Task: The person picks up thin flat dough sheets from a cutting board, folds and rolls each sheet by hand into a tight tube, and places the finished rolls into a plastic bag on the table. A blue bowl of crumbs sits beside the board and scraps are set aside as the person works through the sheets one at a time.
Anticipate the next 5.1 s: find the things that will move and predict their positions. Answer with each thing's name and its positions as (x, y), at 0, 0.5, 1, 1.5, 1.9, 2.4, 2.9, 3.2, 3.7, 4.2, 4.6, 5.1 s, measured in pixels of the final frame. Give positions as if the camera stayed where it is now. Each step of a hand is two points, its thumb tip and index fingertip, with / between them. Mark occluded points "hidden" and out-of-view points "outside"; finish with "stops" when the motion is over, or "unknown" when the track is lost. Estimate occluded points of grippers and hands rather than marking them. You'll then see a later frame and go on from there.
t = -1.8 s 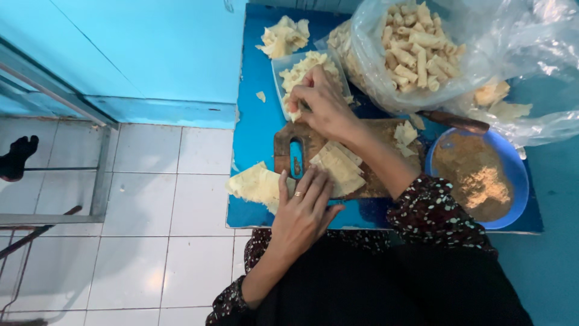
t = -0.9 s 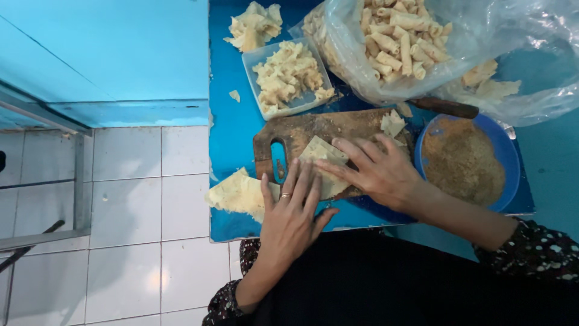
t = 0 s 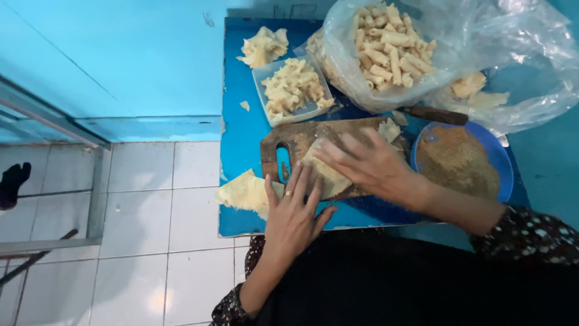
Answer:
left hand: (335, 207)/(318, 177) (333, 207)/(318, 177) (311, 207)/(296, 176) (267, 198)/(261, 186) (286, 195)/(275, 185) (295, 194)/(285, 189) (299, 189)/(292, 190) (298, 188)/(300, 182) (316, 191)/(313, 184) (316, 193)/(309, 186) (318, 193)/(307, 184) (324, 194)/(316, 189)
right hand: (342, 163)/(314, 148) (339, 138)/(316, 114) (317, 147)/(312, 130) (410, 188)/(391, 154) (421, 179)/(408, 145) (318, 194)/(311, 173) (346, 193)/(343, 181) (342, 188)/(345, 178) (342, 187)/(345, 179) (345, 184)/(349, 176) (343, 190)/(349, 175) (345, 184)/(357, 166)

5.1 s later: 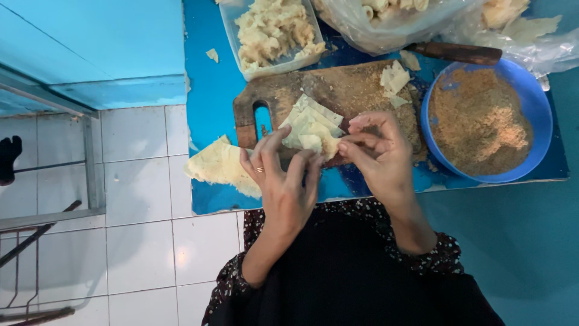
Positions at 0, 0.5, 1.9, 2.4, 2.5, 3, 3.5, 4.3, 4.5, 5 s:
thin pale dough sheet: (316, 138) (314, 136) (312, 142) (317, 139) (317, 139) (315, 139) (315, 138) (304, 124) (306, 124) (309, 123)
left hand: (319, 158)/(310, 153) (325, 160)/(319, 155) (280, 164)/(276, 158) (305, 154)/(298, 147) (310, 154)/(303, 146) (311, 165)/(311, 153) (316, 172)/(307, 157) (304, 140)/(292, 137) (307, 145)/(302, 138) (304, 139)/(300, 133)
right hand: (345, 145)/(358, 124) (336, 151)/(350, 127) (334, 153)/(341, 138) (338, 149)/(346, 137) (340, 148)/(348, 136) (336, 149)/(342, 140) (346, 153)/(332, 140) (320, 140)/(319, 127) (322, 139)/(317, 130) (322, 140)/(322, 130)

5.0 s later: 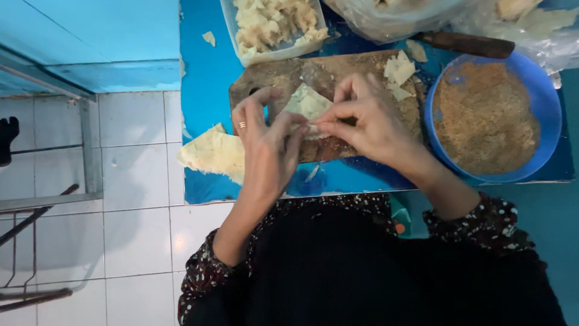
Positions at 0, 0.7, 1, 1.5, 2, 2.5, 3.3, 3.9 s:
thin pale dough sheet: (308, 114) (309, 112) (307, 105) (305, 104) (311, 92) hidden hidden hidden
left hand: (303, 130)/(299, 123) (306, 129)/(305, 121) (305, 130)/(303, 109) (310, 132)/(297, 96) (309, 130)/(296, 96) (304, 121)/(295, 109) (279, 130)/(264, 121) (295, 130)/(283, 126)
right hand: (322, 132)/(322, 122) (321, 123)/(324, 114) (318, 121)/(323, 113) (306, 91)/(316, 73) (319, 103)/(323, 87) outside (436, 128)/(423, 101) (444, 123)/(452, 95)

